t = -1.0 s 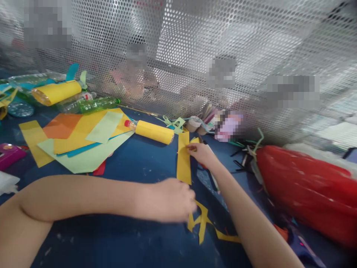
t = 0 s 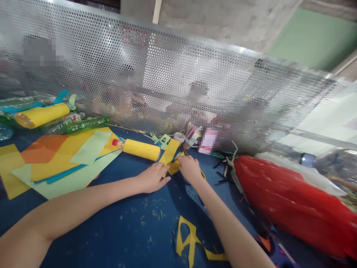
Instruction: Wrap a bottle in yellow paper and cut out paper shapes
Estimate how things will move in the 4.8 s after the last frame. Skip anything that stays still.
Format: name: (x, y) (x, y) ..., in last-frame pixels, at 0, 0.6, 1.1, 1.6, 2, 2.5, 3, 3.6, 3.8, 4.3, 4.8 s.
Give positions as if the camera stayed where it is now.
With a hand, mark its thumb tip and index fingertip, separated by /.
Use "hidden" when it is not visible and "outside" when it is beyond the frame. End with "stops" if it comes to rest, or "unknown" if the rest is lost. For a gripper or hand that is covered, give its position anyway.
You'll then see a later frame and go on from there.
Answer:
long yellow paper strip: (176, 165) (188, 146) (176, 197) (161, 206) (160, 207) (159, 207) (158, 207) (157, 207) (157, 207) (154, 209) (152, 208)
plain yellow paper strip: (169, 153) (171, 159) (170, 162) stops
red and yellow scissors: (190, 171) (190, 171) (190, 171) (192, 172) (190, 170) (178, 162) (177, 167) (173, 168) (175, 170) (179, 172) (179, 172)
white marker with black cap: hidden hidden hidden hidden hidden hidden (195, 165) (195, 165) (195, 165) (196, 164) (177, 157)
left hand: (170, 178)/(170, 167) (175, 168)/(176, 169) (169, 177)/(169, 168) (156, 179)/(164, 162) (161, 203)/(166, 191) (161, 215)/(166, 200) (161, 214)/(165, 198) (161, 215)/(165, 198) (161, 215)/(165, 198) (161, 214)/(162, 202) (151, 178)/(153, 167)
right hand: (181, 164)/(174, 161) (196, 149)/(194, 149) (179, 172)/(169, 173) (186, 168)/(191, 164) (189, 169)/(190, 163) (181, 162)/(181, 157) (183, 167)/(182, 161) (178, 169)/(177, 162) (177, 167)/(180, 164) (196, 166)/(198, 167) (179, 151)/(179, 152)

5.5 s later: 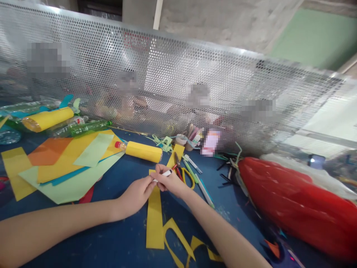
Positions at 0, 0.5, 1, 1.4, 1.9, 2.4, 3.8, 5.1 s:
white marker with black cap: (162, 176) (162, 177) (162, 177) (164, 174) (165, 167) (167, 175) (165, 173) (172, 172)
left hand: (156, 181)/(158, 187) (156, 180)/(160, 182) (159, 178)/(160, 184) (146, 159)/(148, 173) (155, 211)/(156, 199) (157, 214)/(158, 192) (161, 221)/(159, 190) (161, 220)/(159, 190)
right hand: (150, 172)/(158, 176) (152, 170)/(159, 176) (153, 170)/(160, 177) (166, 163)/(168, 173) (167, 159)/(166, 166) (158, 166)/(162, 173) (157, 167)/(163, 173) (166, 166)/(170, 172)

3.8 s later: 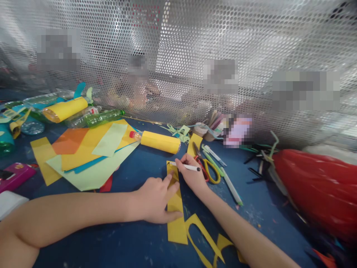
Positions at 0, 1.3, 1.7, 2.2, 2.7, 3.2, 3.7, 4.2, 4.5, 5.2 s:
long yellow paper strip: (176, 203) (175, 203) (175, 203) (175, 203) (175, 202) (175, 203) (175, 203) (167, 202) (167, 204) (162, 185)
white marker with black cap: (186, 166) (195, 165) (186, 165) (186, 166) (193, 169) (193, 167) (193, 167) (196, 165) (196, 165) (202, 168)
left hand: (183, 216)/(178, 182) (183, 216)/(178, 183) (183, 216)/(178, 183) (184, 215)/(179, 182) (183, 215)/(178, 182) (183, 215)/(178, 182) (183, 215)/(178, 183) (178, 203)/(175, 188) (162, 202)/(173, 200) (167, 168)/(165, 169)
right hand: (176, 158)/(183, 165) (186, 158)/(191, 165) (177, 158)/(183, 166) (176, 160)/(183, 166) (185, 161)/(191, 168) (187, 162)/(193, 168) (188, 161)/(194, 167) (191, 153)/(191, 161) (191, 153)/(190, 161) (193, 153)/(190, 154)

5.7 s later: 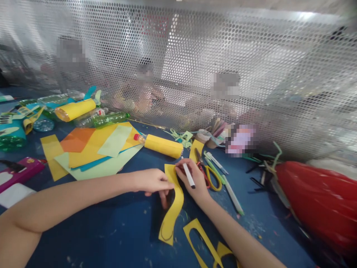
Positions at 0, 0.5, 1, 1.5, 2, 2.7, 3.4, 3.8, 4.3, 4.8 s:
long yellow paper strip: (176, 203) (174, 212) stops
left hand: (173, 186)/(166, 191) (174, 194)/(169, 187) (175, 201)/(172, 188) stops
right hand: (177, 168)/(180, 165) (182, 163)/(179, 164) (174, 167)/(181, 172) (173, 169)/(181, 174) (172, 170)/(179, 174) (181, 169)/(187, 174) (185, 167)/(191, 174) (175, 167)/(182, 174) stops

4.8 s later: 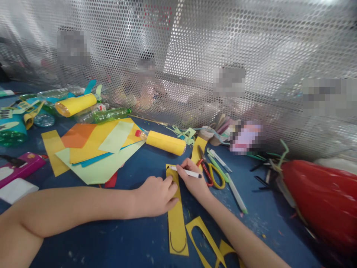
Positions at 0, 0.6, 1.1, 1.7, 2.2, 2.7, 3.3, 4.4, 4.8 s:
white marker with black cap: (186, 171) (189, 171) (191, 171) (188, 171) (188, 171) (196, 169) (191, 166) (187, 170) (186, 170)
left hand: (177, 199)/(172, 187) (177, 199)/(173, 188) (177, 199)/(173, 188) (177, 199)/(172, 188) (177, 198)/(172, 189) (174, 188)/(174, 177) (162, 165)/(170, 156) (167, 168)/(170, 168) (171, 172)/(171, 170)
right hand: (177, 165)/(183, 171) (181, 164)/(187, 171) (184, 165)/(190, 171) (178, 164)/(184, 170) (179, 163)/(185, 170) (188, 160)/(191, 165) (192, 157)/(196, 168) (185, 161)/(189, 169) (184, 162)/(190, 170)

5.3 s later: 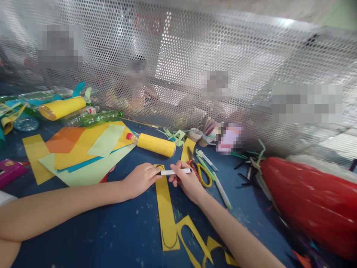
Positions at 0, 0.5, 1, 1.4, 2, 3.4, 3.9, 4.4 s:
long yellow paper strip: (166, 208) (166, 208) (166, 208) (165, 208) (164, 204) (163, 160) (163, 169) (164, 168)
red and yellow scissors: (200, 171) (200, 171) (200, 171) (200, 171) (200, 171) (202, 158) (193, 170) (191, 169)
white marker with black cap: (175, 172) (175, 172) (196, 157) (193, 158) (200, 157) hidden hidden hidden
left hand: (161, 174)/(159, 175) (161, 176)/(161, 175) (162, 175)/(159, 162) (162, 182)/(158, 165) (157, 175)/(161, 162) (171, 142)/(172, 142) (172, 142)/(174, 144) (173, 144)/(174, 145)
right hand: (171, 164)/(177, 171) (170, 164)/(177, 171) (194, 155)/(193, 157) (193, 161)/(188, 157) (204, 163)/(199, 156) (199, 151)/(190, 163) (186, 159)/(178, 170) (184, 161)/(176, 170)

